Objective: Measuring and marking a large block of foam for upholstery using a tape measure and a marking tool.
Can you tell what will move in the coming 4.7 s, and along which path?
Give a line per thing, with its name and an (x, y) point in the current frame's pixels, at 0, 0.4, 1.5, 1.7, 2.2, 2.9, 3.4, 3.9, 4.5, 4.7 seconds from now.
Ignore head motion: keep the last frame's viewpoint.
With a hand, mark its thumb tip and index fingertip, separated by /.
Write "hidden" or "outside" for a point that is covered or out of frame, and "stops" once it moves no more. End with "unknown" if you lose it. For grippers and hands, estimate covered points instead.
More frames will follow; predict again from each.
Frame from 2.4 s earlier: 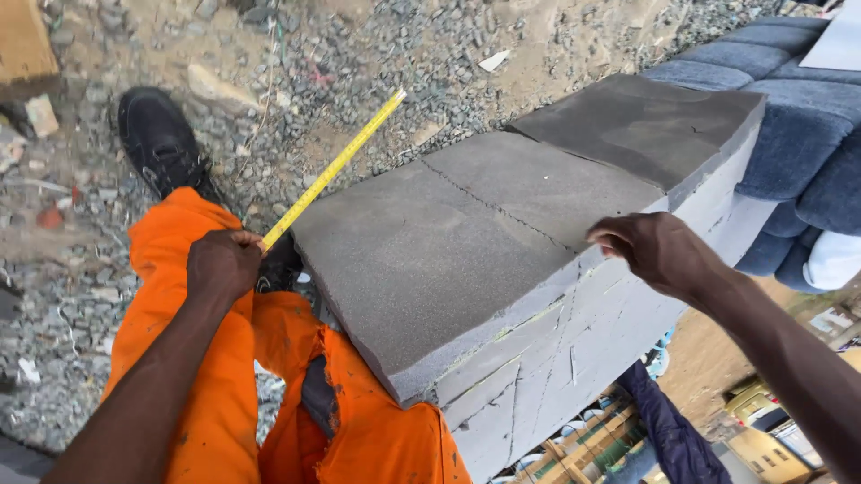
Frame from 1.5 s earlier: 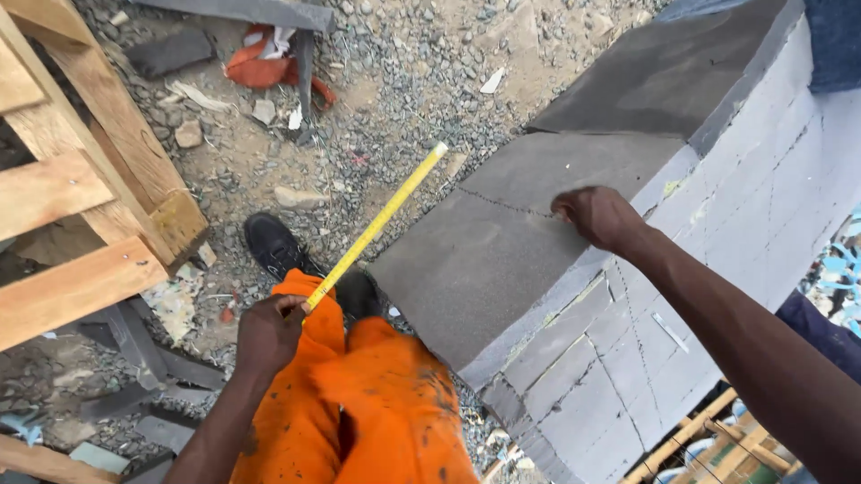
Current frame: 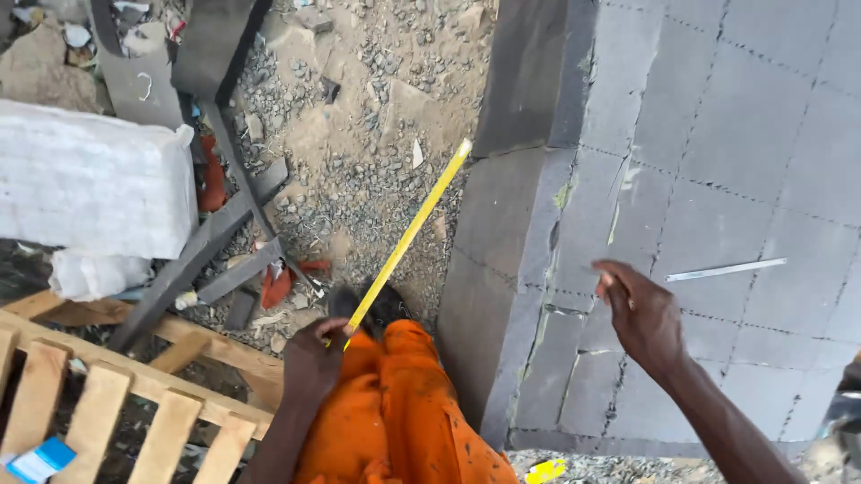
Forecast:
yellow tape measure: (408, 237) (453, 172) (318, 229) (316, 250) (301, 255) (311, 246) (337, 224) (377, 196) (474, 179) (503, 189)
thin metal marking tool: (589, 268) (558, 138) hidden hidden hidden (520, 270) (540, 280) (514, 281) (546, 175) (575, 155)
left hand: (348, 328)/(350, 324) (420, 252)/(418, 254) (362, 289)/(366, 281) (358, 298)/(362, 290) (343, 300)/(349, 291) (354, 296)/(362, 287) (369, 289)/(380, 282) (395, 285)/(407, 282) (455, 278)/(463, 273) (473, 282)/(478, 277)
right hand: (608, 277)/(595, 266) (579, 150)/(570, 154) (439, 238)/(439, 241) (429, 240)/(439, 234) (435, 259)/(449, 248) (539, 248)/(516, 256) (560, 290)/(538, 275) (522, 284)/(524, 280) (555, 182)/(556, 179) (582, 168)/(579, 161)

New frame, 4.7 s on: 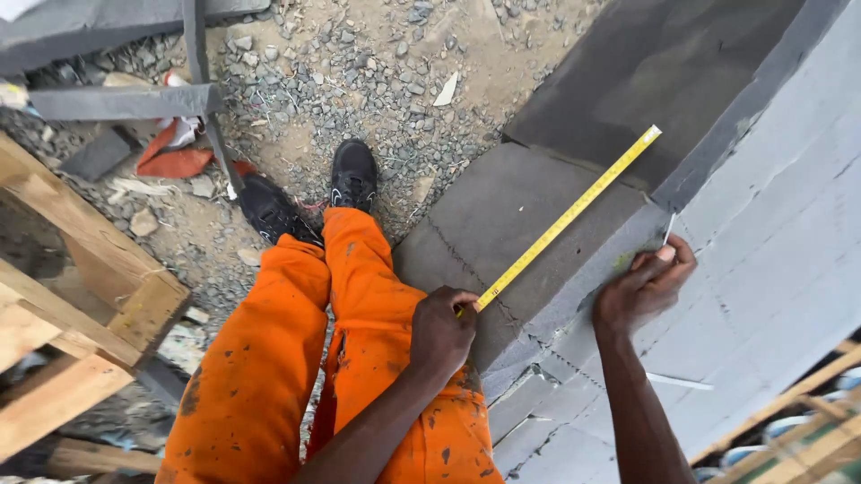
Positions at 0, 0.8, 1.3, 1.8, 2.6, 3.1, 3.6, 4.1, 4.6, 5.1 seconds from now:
yellow tape measure: (565, 219) (549, 243) (553, 252) (553, 253) (557, 254) (554, 255) (514, 218) (467, 182) stops
thin metal marking tool: (669, 231) (673, 227) (667, 221) (662, 220) (647, 169) (667, 171) (680, 172) (542, 208) stops
left hand: (471, 304)/(477, 300) (476, 329)/(472, 331) (467, 331)/(468, 335) (466, 330)/(465, 337) (472, 330)/(474, 332) (470, 333)/(473, 332) (447, 302)/(453, 310) (409, 240)/(417, 243) (416, 235)/(419, 238) (416, 234)/(423, 233)
right hand: (671, 252)/(666, 239) (678, 251)/(668, 234) (672, 245)/(661, 234) (669, 242)/(660, 234) (671, 157)/(660, 167) (689, 170)/(666, 158) (725, 167)/(694, 171) (556, 220)/(557, 216) stops

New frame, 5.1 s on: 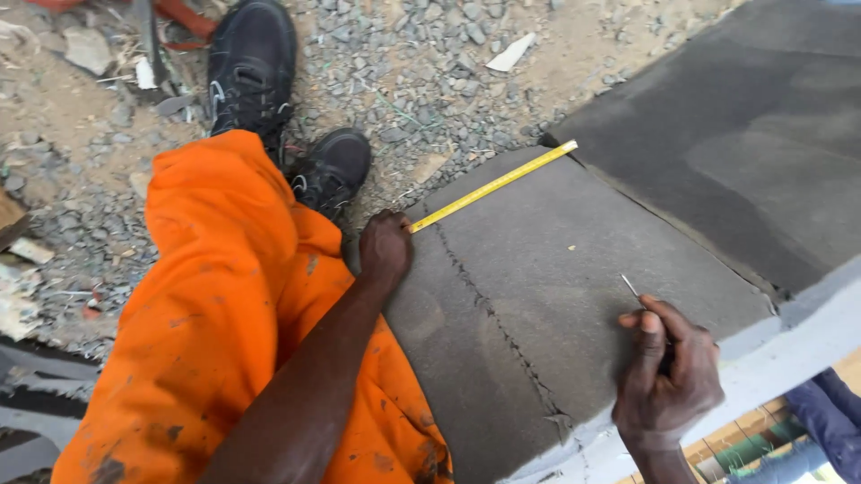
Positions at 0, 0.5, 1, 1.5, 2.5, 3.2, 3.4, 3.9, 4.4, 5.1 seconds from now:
yellow tape measure: (492, 187) (546, 252) (613, 324) (624, 327) (513, 225) (487, 194) (488, 197) (485, 194) (484, 195) (472, 185)
thin metal marking tool: (631, 288) (654, 304) (729, 335) (725, 330) (715, 323) (705, 313) (705, 313) (608, 197) (568, 148) (560, 150)
left hand: (404, 228)/(411, 228) (428, 312)/(429, 320) (470, 381)/(471, 381) (476, 388)/(478, 391) (404, 290)/(411, 289) (400, 237)/(402, 236) (402, 238)/(404, 238) (401, 236)/(403, 237) (403, 236)/(402, 243) (397, 236)/(398, 243)
right hand: (654, 317)/(648, 299) (667, 329)/(664, 311) (755, 376)/(739, 350) (751, 370)/(738, 346) (743, 363)/(728, 336) (732, 346)/(718, 330) (732, 348)/(725, 330) (627, 143)/(598, 134) (600, 159)/(593, 154) (581, 149)/(583, 159)

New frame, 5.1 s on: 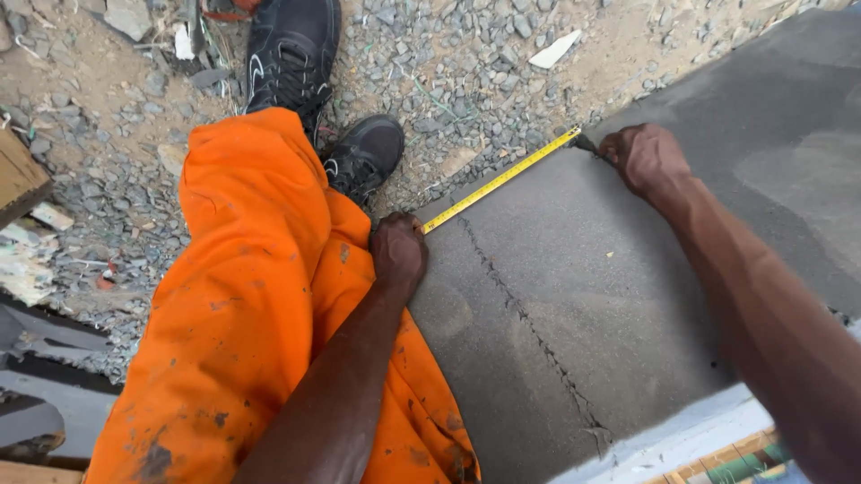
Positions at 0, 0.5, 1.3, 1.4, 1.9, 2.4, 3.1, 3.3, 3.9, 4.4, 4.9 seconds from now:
yellow tape measure: (500, 180) (507, 186) (553, 250) (555, 249) (556, 248) (549, 242) (552, 232) (584, 249) (763, 186) (711, 191) (713, 194)
thin metal marking tool: (593, 151) (595, 151) (690, 189) (692, 191) (691, 195) (765, 205) outside outside outside outside outside
left hand: (418, 228)/(418, 235) (419, 231)/(421, 239) (444, 292)/(446, 296) (444, 291)/(445, 292) (447, 291)/(447, 288) (441, 286)/(444, 294) (436, 289)/(443, 290) (453, 300)/(460, 303) (610, 253)/(603, 259) (602, 241)/(599, 253) (609, 248)/(603, 258)
right hand: (616, 150)/(617, 161) (613, 140)/(638, 130) (754, 205)/(701, 190) (752, 197)/(702, 186) (723, 199)/(701, 189) (730, 201)/(741, 228) outside/(794, 235) outside outside outside outside

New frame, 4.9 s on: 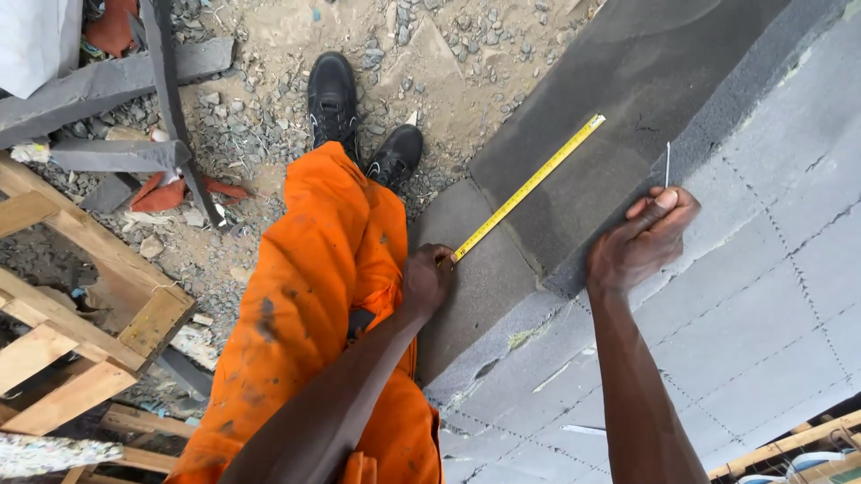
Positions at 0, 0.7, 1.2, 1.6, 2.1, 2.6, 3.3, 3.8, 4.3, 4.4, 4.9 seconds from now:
yellow tape measure: (527, 187) (545, 182) (544, 182) (545, 183) (545, 183) (594, 215) (597, 217) (590, 213) (567, 203) (551, 195) (530, 173)
thin metal marking tool: (667, 167) (666, 166) (645, 86) (634, 103) (639, 101) (688, 93) (705, 100) (720, 104) (710, 122) (764, 155) (654, 107)
left hand: (452, 254)/(456, 261) (463, 248)/(468, 249) (462, 245)/(469, 248) (461, 246)/(469, 247) (463, 249)/(469, 250) (484, 293)/(487, 291) (493, 301)/(497, 300) (489, 302)/(496, 302) (481, 294)/(489, 296) (470, 282)/(478, 282) (458, 270)/(463, 275)
right hand: (675, 195)/(653, 194) (677, 195)/(653, 200) (662, 72)/(652, 78) (671, 58)/(661, 54) (671, 63)/(636, 69) (722, 85)/(695, 83) (736, 80)/(713, 82) (748, 88)/(731, 85) (760, 111)/(722, 112) (799, 135)/(768, 139) (677, 89)/(668, 103)

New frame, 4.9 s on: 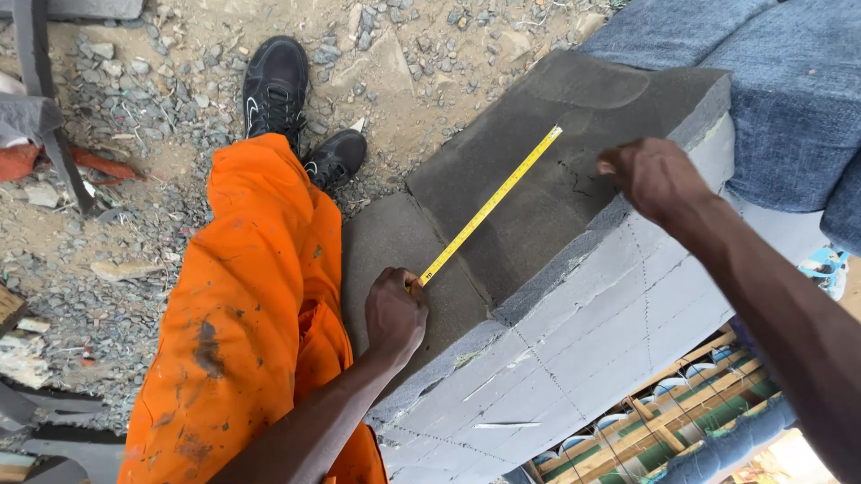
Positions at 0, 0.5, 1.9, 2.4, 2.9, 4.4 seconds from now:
yellow tape measure: (490, 206) (476, 199) (445, 169) (439, 174) (435, 175) (421, 136)
thin metal marking tool: (596, 175) (599, 177) (495, 137) (498, 121) (507, 122) (515, 145)
left hand: (415, 286)/(418, 291) (408, 275)/(411, 279) (379, 205)/(379, 214) (377, 216)/(380, 220) (379, 218)/(380, 222) (373, 206)/(379, 211)
right hand: (616, 167)/(605, 174) (628, 173)/(610, 177) (505, 131)/(500, 129) (506, 113)/(522, 96) (512, 103)/(529, 95) (516, 122)/(526, 124)

